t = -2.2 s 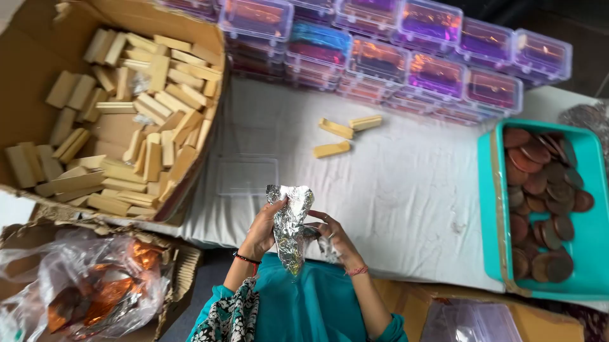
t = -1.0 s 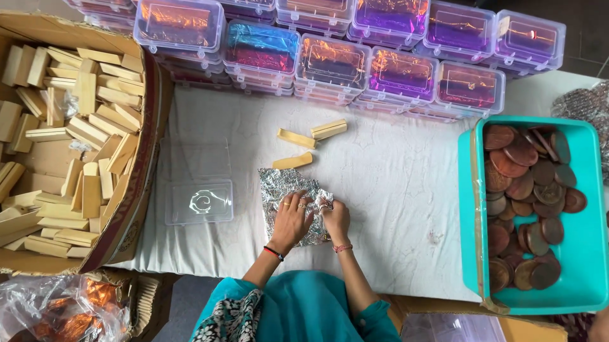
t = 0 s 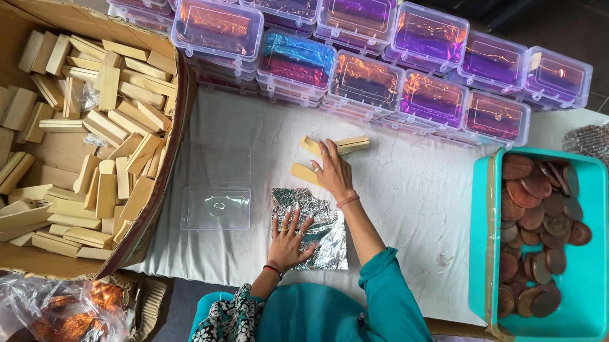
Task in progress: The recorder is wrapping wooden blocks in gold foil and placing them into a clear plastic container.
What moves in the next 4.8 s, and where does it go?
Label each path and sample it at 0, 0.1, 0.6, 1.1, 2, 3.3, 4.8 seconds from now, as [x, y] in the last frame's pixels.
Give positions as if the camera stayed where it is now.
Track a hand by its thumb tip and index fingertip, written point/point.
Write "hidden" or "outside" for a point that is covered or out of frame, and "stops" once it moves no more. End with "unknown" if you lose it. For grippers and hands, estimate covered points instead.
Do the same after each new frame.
gold and silver foil sheet: [309, 229] [311, 229] [311, 228] [312, 228] [308, 224] [299, 226] [299, 221]
pale wooden block: [314, 147] [313, 148] [310, 156] [325, 153] [312, 167] [309, 240] [307, 239]
pale wooden block: [307, 175] [307, 174] [305, 172] [307, 173] [310, 174] hidden [306, 246]
left hand: [315, 244]/[310, 216] [316, 243]/[311, 216] [314, 241]/[311, 215] [313, 240]/[310, 215] [313, 236]/[311, 211] [301, 269]/[287, 233] [299, 255]/[300, 235]
right hand: [312, 162]/[320, 142] [310, 164]/[318, 144] [304, 177]/[312, 165] [324, 166]/[331, 159] [319, 173]/[330, 160] [322, 247]/[320, 234] [319, 247]/[319, 232]

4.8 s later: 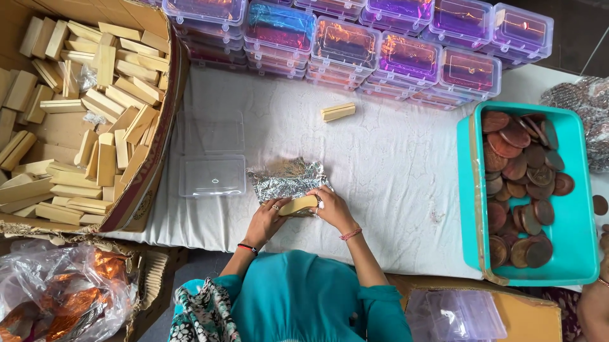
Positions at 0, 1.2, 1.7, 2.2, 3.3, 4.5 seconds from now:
left hand: [291, 217]/[290, 196] [283, 221]/[279, 219] [283, 219]/[277, 216] [286, 222]/[282, 217] [284, 206]/[281, 203] [291, 200]/[290, 185]
right hand: [310, 209]/[309, 194] [315, 199]/[315, 185] [320, 194]/[318, 195] [316, 194]/[319, 186] [316, 203]/[312, 190] [311, 194]/[309, 190]

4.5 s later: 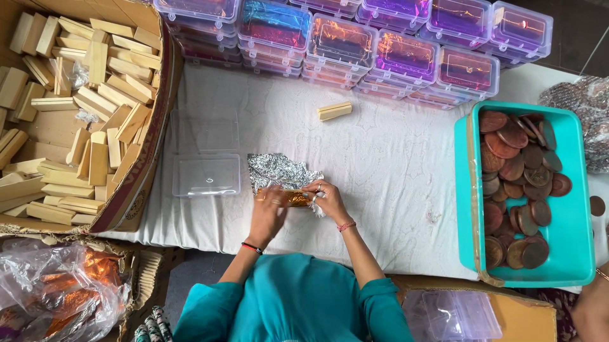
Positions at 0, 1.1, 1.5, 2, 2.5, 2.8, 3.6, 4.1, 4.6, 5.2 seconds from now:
gold and silver foil sheet: [285, 180] [287, 190] [285, 192] [295, 196] [288, 197] [294, 198] [298, 198] [303, 192] [301, 190] [272, 180]
left hand: [285, 201]/[284, 186] [291, 205]/[291, 188] [291, 207]/[288, 190] [285, 189]/[283, 183] [277, 211]/[283, 192] [282, 203]/[285, 193] [286, 201]/[288, 186] [287, 192]/[288, 184] [287, 202]/[285, 183] [250, 195]/[249, 177]
right hand: [305, 195]/[303, 190] [304, 188]/[305, 184] [302, 201]/[306, 198] [304, 206]/[302, 195] [303, 206]/[301, 194] [305, 203]/[304, 196] [307, 201]/[306, 190] [291, 211]/[292, 183] [298, 199]/[290, 181] [330, 195]/[330, 183]

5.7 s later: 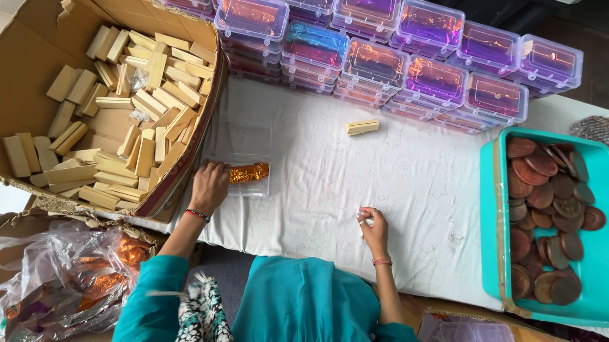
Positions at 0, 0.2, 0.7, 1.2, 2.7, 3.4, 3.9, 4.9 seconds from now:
gold and silver foil sheet: [245, 173] [251, 171] [258, 171] [255, 170] [239, 163] stops
left hand: [224, 176]/[226, 169] [237, 178]/[238, 163] [244, 173]/[248, 161] [248, 182]/[227, 157] [238, 199]/[228, 190] [228, 240]/[213, 221] [187, 258]/[180, 248] outside
right hand: [359, 217]/[361, 209] [350, 219]/[350, 211] [271, 206]/[264, 194] [279, 202]/[267, 198] [278, 203]/[267, 196] [268, 192]/[260, 187] [293, 204]/[295, 194] [298, 201]/[300, 198]

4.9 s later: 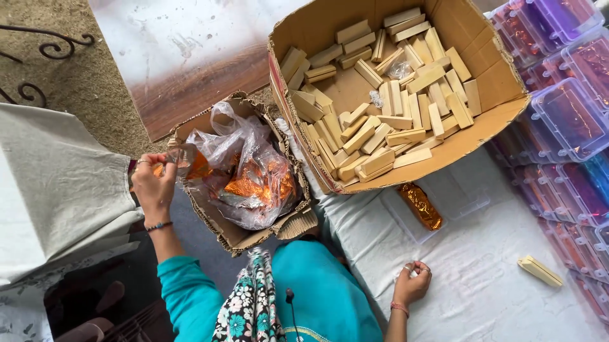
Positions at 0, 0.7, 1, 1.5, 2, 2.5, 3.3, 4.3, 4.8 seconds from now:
gold and silver foil sheet: [185, 163] [385, 287] [419, 300] [418, 287] [435, 272] [438, 275] [423, 280] [431, 284] [431, 284]
small stack of pale wooden blocks: [540, 272] [540, 272] [540, 272] [540, 272] [540, 272] [520, 272] [472, 279] [461, 278] [459, 278]
left hand: [171, 162]/[165, 160] [422, 296]/[422, 287] [464, 312]/[456, 302] [455, 270]/[451, 261] [439, 310]/[456, 285] [436, 316]/[456, 292] [432, 314]/[447, 284] [437, 269]/[451, 262] [436, 268]/[451, 261]
right hand: [412, 264]/[415, 264] [424, 298]/[410, 280] [416, 310]/[419, 300] [426, 304]/[424, 302] [448, 308]/[449, 304] [517, 278]/[525, 263] [462, 287]/[475, 279] [449, 286]/[468, 282] [459, 282]/[477, 279]

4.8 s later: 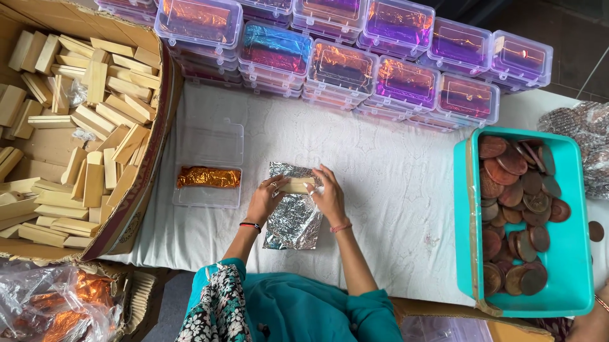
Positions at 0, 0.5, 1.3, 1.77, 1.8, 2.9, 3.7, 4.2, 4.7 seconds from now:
left hand: [286, 193]/[288, 178] [285, 195]/[285, 186] [285, 197]/[282, 184] [286, 199]/[279, 182] [287, 200]/[279, 181] [288, 202]/[290, 183] [289, 221]/[288, 212] [278, 212]/[283, 206] [282, 209]/[288, 197]
right hand: [306, 185]/[314, 170] [311, 179]/[312, 176] [305, 201]/[308, 190] [306, 201]/[308, 189] [306, 201]/[308, 189] [310, 200]/[312, 191] [310, 198]/[312, 191] [310, 200]/[312, 192] [307, 210]/[312, 194]

